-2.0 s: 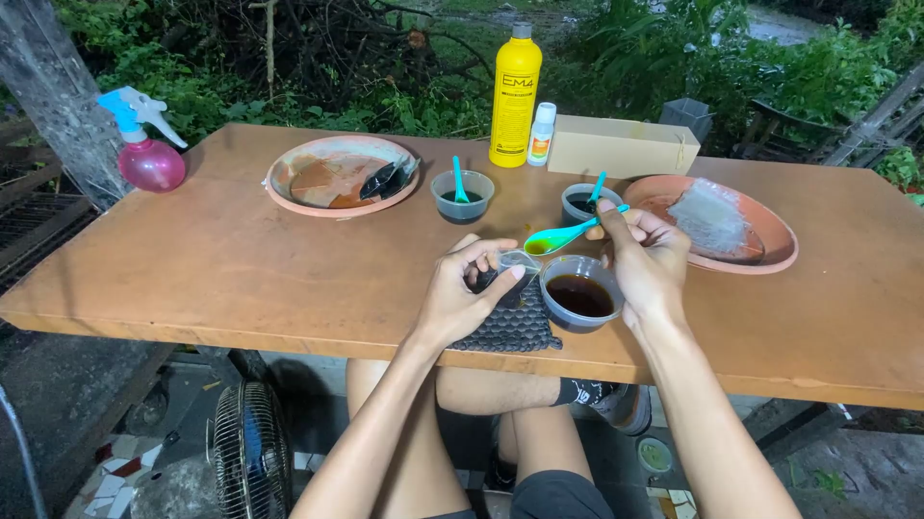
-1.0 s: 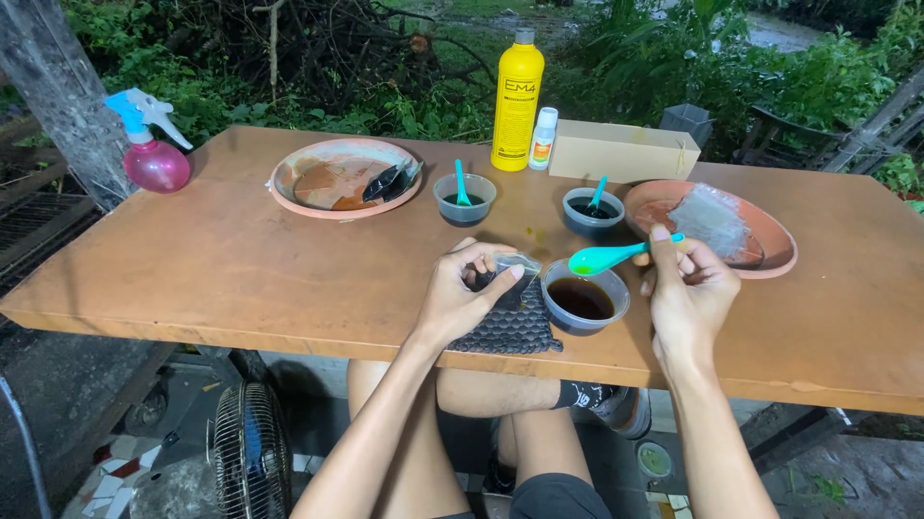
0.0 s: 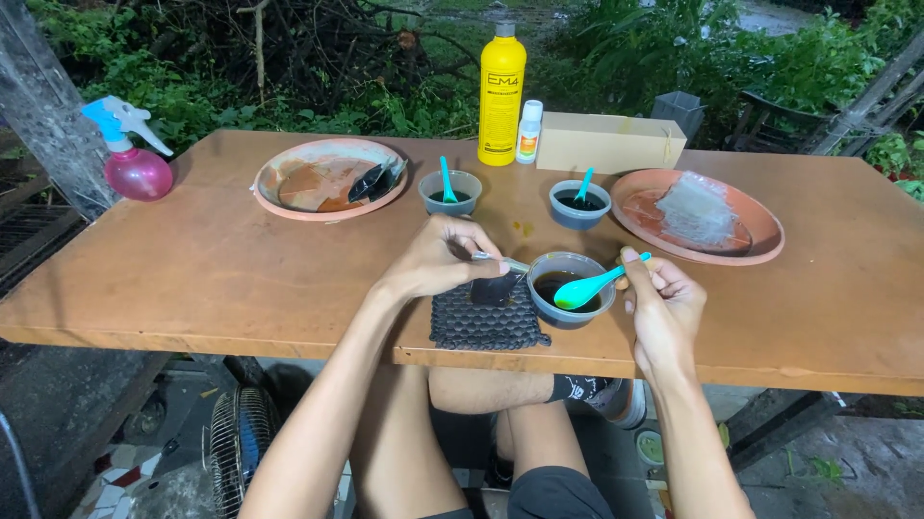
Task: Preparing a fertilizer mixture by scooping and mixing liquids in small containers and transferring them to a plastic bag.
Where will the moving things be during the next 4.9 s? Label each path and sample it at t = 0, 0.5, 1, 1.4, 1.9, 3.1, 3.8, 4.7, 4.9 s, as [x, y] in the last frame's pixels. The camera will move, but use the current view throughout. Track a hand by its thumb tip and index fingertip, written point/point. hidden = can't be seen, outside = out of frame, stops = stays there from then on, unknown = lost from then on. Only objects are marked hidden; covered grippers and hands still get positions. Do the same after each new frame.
left hand: [502, 271]/[502, 259] [501, 258]/[504, 247] [503, 266]/[507, 254] [498, 268]/[508, 247] [499, 266]/[509, 233] [501, 266]/[514, 231] [476, 272]/[479, 237] [475, 282]/[481, 239] [477, 281]/[482, 244]
right hand: [626, 252]/[620, 264] [623, 254]/[619, 267] [624, 255]/[619, 269] [623, 255]/[618, 268] [618, 254]/[617, 267] [531, 264]/[523, 241] [520, 264]/[511, 250] [526, 272]/[519, 250] [526, 271]/[520, 251]

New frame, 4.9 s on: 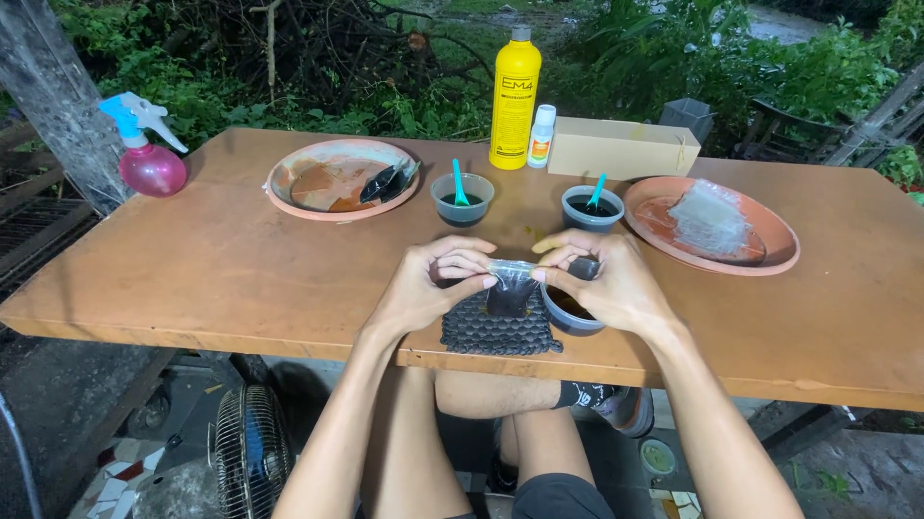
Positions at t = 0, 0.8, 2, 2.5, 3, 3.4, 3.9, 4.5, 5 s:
left hand: [489, 285]/[495, 248] [490, 271]/[484, 249] [503, 277]/[501, 267] [504, 276]/[506, 267] stops
right hand: [540, 277]/[534, 256] [543, 280]/[539, 265] [535, 283]/[538, 281] [546, 288]/[541, 282] [543, 287]/[540, 276] [674, 251]/[673, 250] [624, 252]/[608, 257] [616, 269]/[613, 315] [629, 261]/[611, 292]

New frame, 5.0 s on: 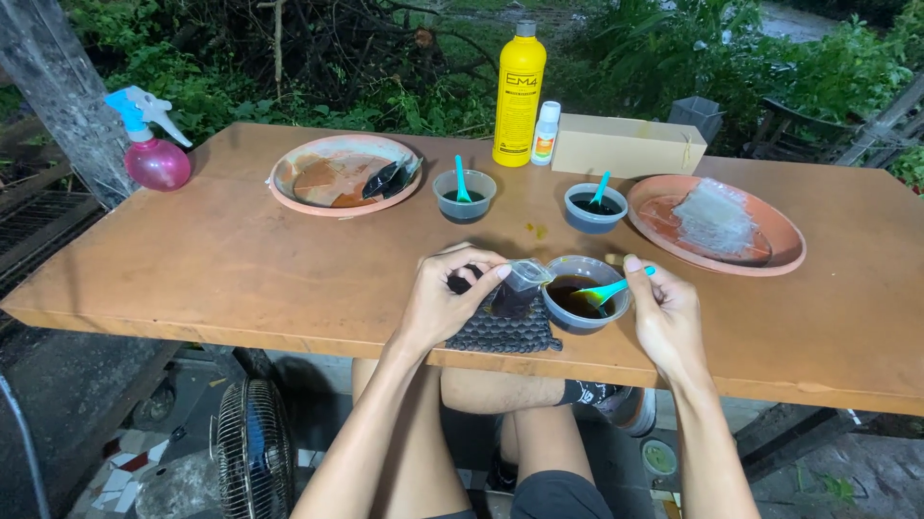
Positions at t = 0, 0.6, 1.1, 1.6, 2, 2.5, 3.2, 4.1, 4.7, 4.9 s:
teal plastic soup spoon: [611, 290] [608, 280] [616, 280] [610, 261] [603, 263] [615, 262] [577, 243] [604, 269] [619, 261] [618, 250]
right hand: [632, 259]/[613, 290] [630, 256]/[615, 278] [648, 249]/[640, 271] [643, 229]/[639, 253] [626, 228]/[621, 252] [638, 229]/[629, 244] [591, 208]/[592, 232] [627, 233]/[619, 257] [645, 230]/[634, 245] [649, 218]/[638, 236]

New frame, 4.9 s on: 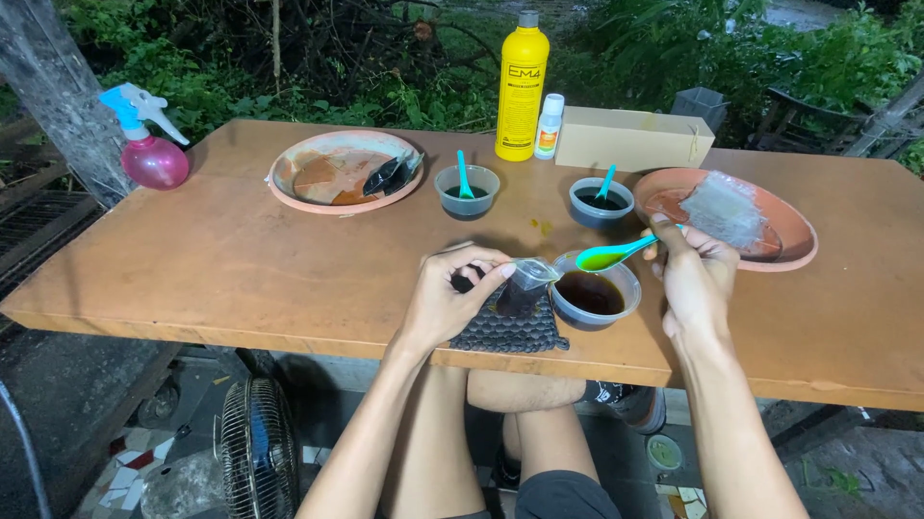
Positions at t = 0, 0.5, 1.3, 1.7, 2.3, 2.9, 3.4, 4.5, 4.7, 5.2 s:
teal plastic soup spoon: [625, 249] [585, 244] [617, 269] [623, 267] [625, 250] [608, 240] [613, 279] hidden hidden hidden
right hand: [655, 215]/[644, 234] [607, 203]/[601, 229] [640, 238]/[631, 266] [652, 236]/[640, 255] [655, 217]/[642, 235] [647, 204]/[635, 228] [638, 254]/[636, 266] [548, 270]/[542, 274] stops

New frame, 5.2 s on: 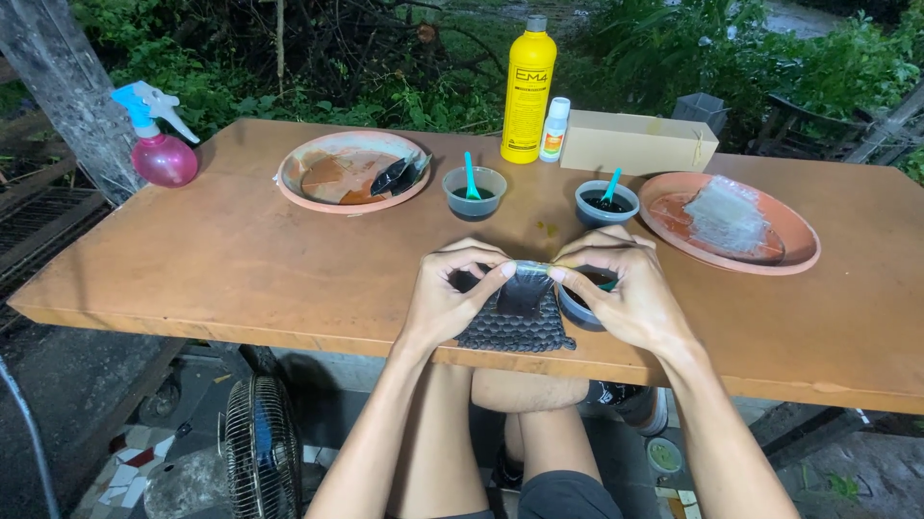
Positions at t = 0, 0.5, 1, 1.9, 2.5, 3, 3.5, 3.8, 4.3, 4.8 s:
right hand: [556, 272]/[549, 274] [550, 277]/[543, 275] [545, 276]/[540, 277] [547, 275]/[541, 279] [555, 263]/[545, 250] [529, 273]/[523, 264] stops

